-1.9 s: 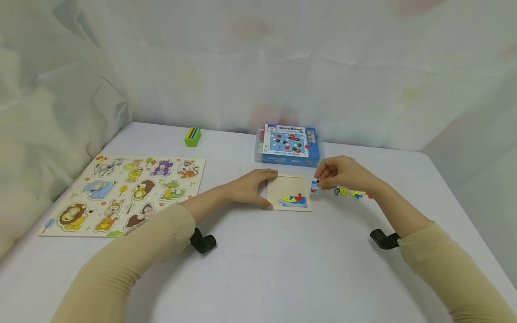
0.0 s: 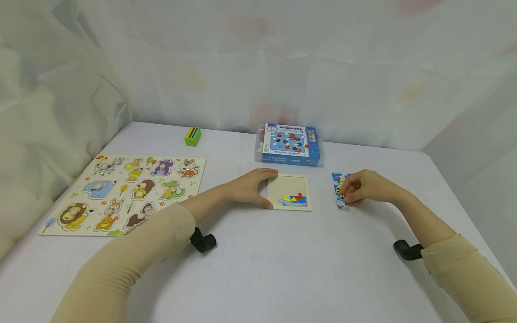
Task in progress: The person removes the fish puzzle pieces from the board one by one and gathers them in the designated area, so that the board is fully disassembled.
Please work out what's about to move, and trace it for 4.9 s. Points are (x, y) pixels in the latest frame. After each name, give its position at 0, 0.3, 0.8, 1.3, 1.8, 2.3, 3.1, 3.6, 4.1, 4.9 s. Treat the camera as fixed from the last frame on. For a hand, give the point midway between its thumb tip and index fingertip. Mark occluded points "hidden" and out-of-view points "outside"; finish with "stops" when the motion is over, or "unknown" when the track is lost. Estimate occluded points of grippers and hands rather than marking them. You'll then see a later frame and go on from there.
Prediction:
right hand: (340, 199) (339, 199) (331, 191) (312, 192) (296, 195) (286, 198) stops

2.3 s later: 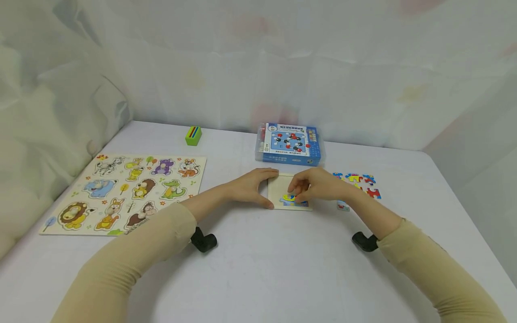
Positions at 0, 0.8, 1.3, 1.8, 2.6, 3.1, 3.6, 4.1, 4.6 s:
yellow and blue puzzle piece: (288, 200) (288, 200) (288, 200) (288, 200) (288, 200) (288, 200) (288, 199) (291, 195) (320, 186)
right hand: (287, 198) (284, 202) (284, 202) (284, 202) (284, 201) (284, 201) (285, 199) (289, 193) (319, 186)

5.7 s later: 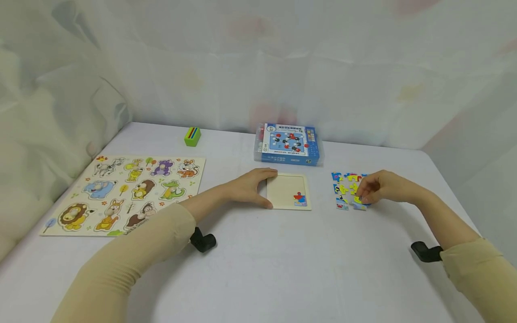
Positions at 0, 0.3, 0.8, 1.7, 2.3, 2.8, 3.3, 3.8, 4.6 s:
right hand: (358, 201) (357, 202) (356, 203) (324, 199) (302, 200) (294, 200) stops

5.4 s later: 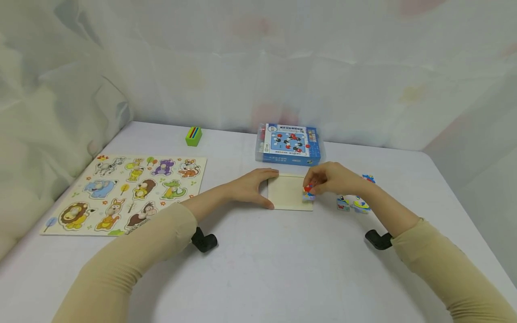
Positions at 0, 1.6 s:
red and blue puzzle piece: (309, 192) (376, 204)
right hand: (304, 191) (372, 202)

